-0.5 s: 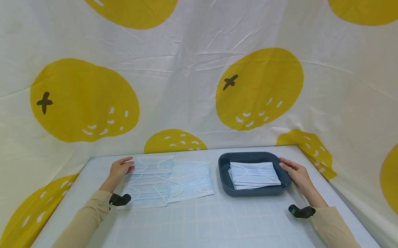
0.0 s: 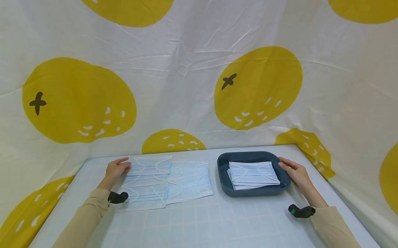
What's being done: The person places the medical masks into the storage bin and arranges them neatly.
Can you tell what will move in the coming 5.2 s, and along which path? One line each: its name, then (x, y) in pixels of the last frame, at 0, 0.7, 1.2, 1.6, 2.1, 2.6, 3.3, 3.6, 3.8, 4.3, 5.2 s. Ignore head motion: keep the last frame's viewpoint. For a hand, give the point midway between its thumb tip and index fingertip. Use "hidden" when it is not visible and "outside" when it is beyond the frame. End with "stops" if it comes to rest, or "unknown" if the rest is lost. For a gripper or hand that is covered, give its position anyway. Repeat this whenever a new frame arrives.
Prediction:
light blue medical mask: (150, 166) (150, 166) (151, 167) (153, 167) (154, 167) (155, 169) (156, 169) (160, 170) (163, 169) (172, 171) (197, 173)
left hand: (126, 163) (127, 165) (128, 166) (129, 167) (131, 166) (131, 169) (130, 170) (135, 170) (138, 170) (147, 170) (172, 169)

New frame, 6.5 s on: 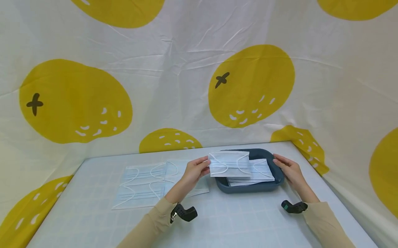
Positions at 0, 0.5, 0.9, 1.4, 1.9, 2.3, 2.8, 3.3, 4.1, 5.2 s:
light blue medical mask: (230, 165) (240, 163) (247, 163) (252, 165) (253, 166) (251, 167) (249, 170) stops
left hand: (209, 160) (219, 158) (227, 158) (233, 159) (235, 160) (232, 161) (228, 163) (224, 162) (208, 166) (169, 167)

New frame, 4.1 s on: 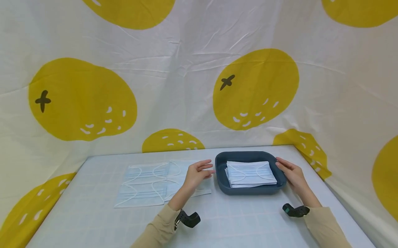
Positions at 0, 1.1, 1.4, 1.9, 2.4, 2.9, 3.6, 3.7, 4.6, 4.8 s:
left hand: (211, 167) (172, 167) (161, 164) (140, 165) (125, 167) (121, 165) (122, 171) stops

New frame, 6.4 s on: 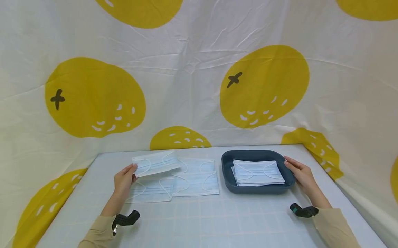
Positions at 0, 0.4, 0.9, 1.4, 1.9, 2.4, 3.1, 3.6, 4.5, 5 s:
light blue medical mask: (157, 164) (165, 164) (178, 166) (190, 165) (196, 161) (207, 158) (229, 160) (242, 162) (254, 163) (261, 163)
left hand: (132, 166) (141, 166) (155, 169) (166, 167) (172, 162) (183, 158) (205, 157) (220, 158) (235, 158) (242, 159)

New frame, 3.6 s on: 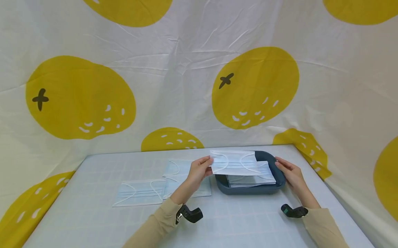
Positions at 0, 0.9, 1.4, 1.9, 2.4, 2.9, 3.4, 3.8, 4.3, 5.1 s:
light blue medical mask: (234, 163) (246, 163) (253, 163) (253, 167) (253, 170) (252, 171) stops
left hand: (212, 159) (227, 159) (234, 160) (236, 162) (234, 162) (230, 162) (225, 161) (216, 163) (201, 165) (170, 174)

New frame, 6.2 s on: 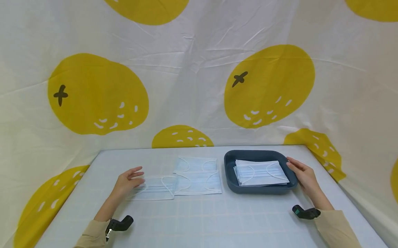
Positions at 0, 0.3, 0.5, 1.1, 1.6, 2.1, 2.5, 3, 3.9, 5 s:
light blue medical mask: (151, 188) (151, 188) (151, 188) (151, 188) (151, 188) (152, 188) (152, 190) (153, 188) (152, 183) (181, 179)
left hand: (140, 175) (135, 177) (133, 179) (132, 181) (131, 183) (130, 182) (129, 183) (127, 182) (125, 177) (155, 170)

